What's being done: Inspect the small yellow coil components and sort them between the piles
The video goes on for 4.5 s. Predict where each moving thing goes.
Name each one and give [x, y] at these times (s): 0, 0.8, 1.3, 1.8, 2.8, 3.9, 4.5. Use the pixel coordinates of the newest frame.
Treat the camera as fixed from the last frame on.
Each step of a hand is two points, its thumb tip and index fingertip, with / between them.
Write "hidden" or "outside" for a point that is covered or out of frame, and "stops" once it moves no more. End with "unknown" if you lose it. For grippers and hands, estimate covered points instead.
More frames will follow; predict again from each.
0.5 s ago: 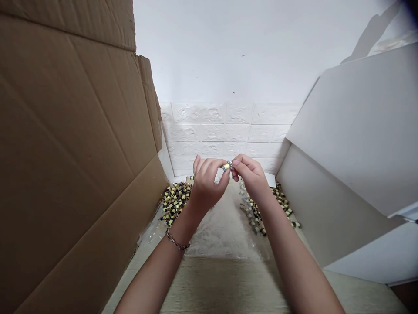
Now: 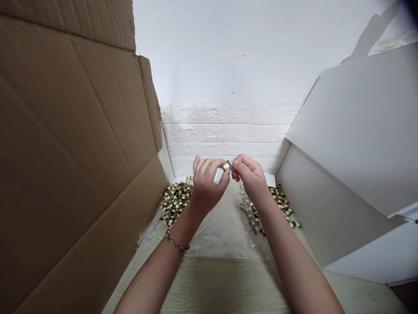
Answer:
right hand: [233, 161]/[235, 172] [230, 163]/[233, 174] [234, 166]/[235, 177] [233, 164]/[227, 164] [234, 167]/[230, 170] stops

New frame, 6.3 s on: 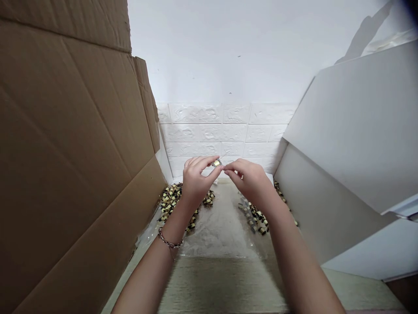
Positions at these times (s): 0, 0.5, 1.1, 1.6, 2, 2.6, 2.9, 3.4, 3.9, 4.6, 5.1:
small yellow and black coil: [217, 163] [224, 168] [223, 167] [225, 168] [229, 171] [233, 176] [232, 179] [230, 176] [232, 179] [230, 194] hidden
left hand: [223, 167]/[221, 158] [229, 174]/[230, 164] [229, 172]/[229, 163] [231, 173]/[227, 166] [234, 176]/[231, 168] [239, 182]/[237, 174] [237, 185]/[235, 179] [235, 180]/[234, 174] [231, 178]/[234, 182] [229, 195]/[228, 197] [226, 197]/[218, 201]
right hand: [227, 171]/[223, 171] [237, 161]/[233, 163] [234, 163]/[231, 166] [236, 161]/[245, 167] [236, 160]/[249, 173] [237, 161]/[244, 175] [232, 166]/[240, 178] [233, 162]/[242, 175] [232, 164]/[240, 178] [222, 186]/[225, 199] [218, 187]/[225, 198]

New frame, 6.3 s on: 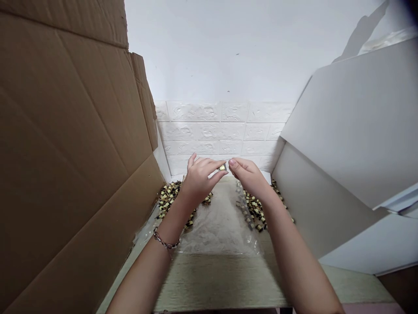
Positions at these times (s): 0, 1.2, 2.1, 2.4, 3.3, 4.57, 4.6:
left hand: [226, 172]/[226, 164] [226, 165]/[227, 158] [220, 160]/[224, 165] [221, 162]/[225, 167] [225, 163]/[230, 165] [220, 162]/[226, 166] [220, 162]/[226, 166]
right hand: [229, 160]/[236, 174] [230, 158]/[231, 173] [228, 163]/[222, 162] [228, 165]/[224, 164] [227, 165]/[224, 168] [232, 158]/[241, 172] [233, 158]/[241, 172]

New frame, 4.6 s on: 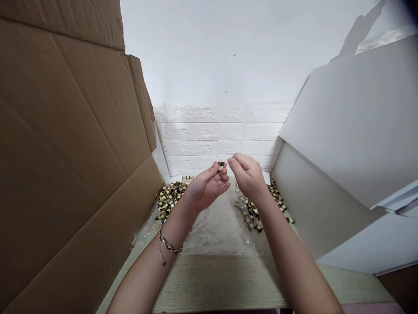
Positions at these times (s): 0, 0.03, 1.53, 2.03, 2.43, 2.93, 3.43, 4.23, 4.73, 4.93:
small yellow and black coil: [221, 167] [221, 167] [207, 186] [219, 172] [223, 169] [227, 171] [225, 168] stops
left hand: [217, 163]/[224, 166] [217, 163]/[224, 166] [209, 192]/[203, 199] [223, 175]/[224, 175] [228, 175]/[227, 168] [233, 177]/[229, 169] [228, 171]/[230, 166] [217, 164]/[224, 175] [219, 165]/[228, 170] [220, 164]/[228, 169]
right hand: [229, 159]/[238, 172] [230, 159]/[238, 172] [211, 186]/[216, 194] [224, 170]/[229, 180] [229, 166]/[242, 179] [234, 166]/[246, 179] [232, 165]/[241, 180] [232, 167]/[235, 173] [233, 167]/[225, 169] [232, 167]/[225, 170]

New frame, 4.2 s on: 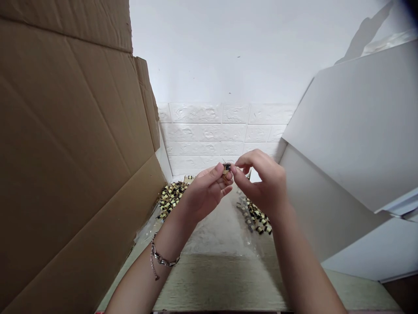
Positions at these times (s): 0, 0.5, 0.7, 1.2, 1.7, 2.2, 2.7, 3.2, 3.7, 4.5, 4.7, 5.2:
left hand: [220, 164]/[227, 175] [222, 165]/[231, 170] [223, 165]/[231, 169] [222, 165]/[229, 170] [220, 164]/[224, 170] [219, 162]/[226, 168] [225, 165]/[234, 166] [227, 168]/[225, 162] [232, 174]/[229, 167] [227, 168]/[224, 161] stops
right hand: [235, 168]/[238, 173] [236, 168]/[228, 169] [235, 168]/[228, 170] [235, 168]/[229, 172] [232, 167]/[228, 173] [232, 166]/[226, 166] [232, 167]/[230, 171] [232, 167]/[229, 169] [233, 166]/[227, 167] [233, 168]/[236, 169] [233, 169]/[232, 173] [230, 157]/[233, 174]

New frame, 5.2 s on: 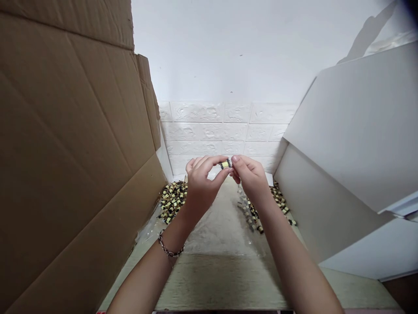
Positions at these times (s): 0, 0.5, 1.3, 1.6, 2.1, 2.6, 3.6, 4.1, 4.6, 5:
small yellow and black coil: [225, 164] [228, 163] [232, 172] [231, 173] [227, 168] [229, 165] stops
left hand: [231, 168]/[228, 163] [231, 167]/[230, 163] [230, 167]/[233, 174] [229, 167]/[232, 175] [221, 160]/[230, 169] [241, 180]/[227, 158] [230, 171]/[225, 163] [231, 170]/[225, 161] [230, 169]/[227, 162] [230, 168]/[228, 162]
right hand: [233, 156]/[236, 174] [233, 159]/[240, 175] [236, 162]/[245, 177] [235, 161]/[241, 177] [232, 159]/[238, 176] [236, 153]/[241, 172] [230, 157]/[237, 176] [232, 157]/[241, 176] [232, 157]/[240, 176] [232, 155]/[236, 172]

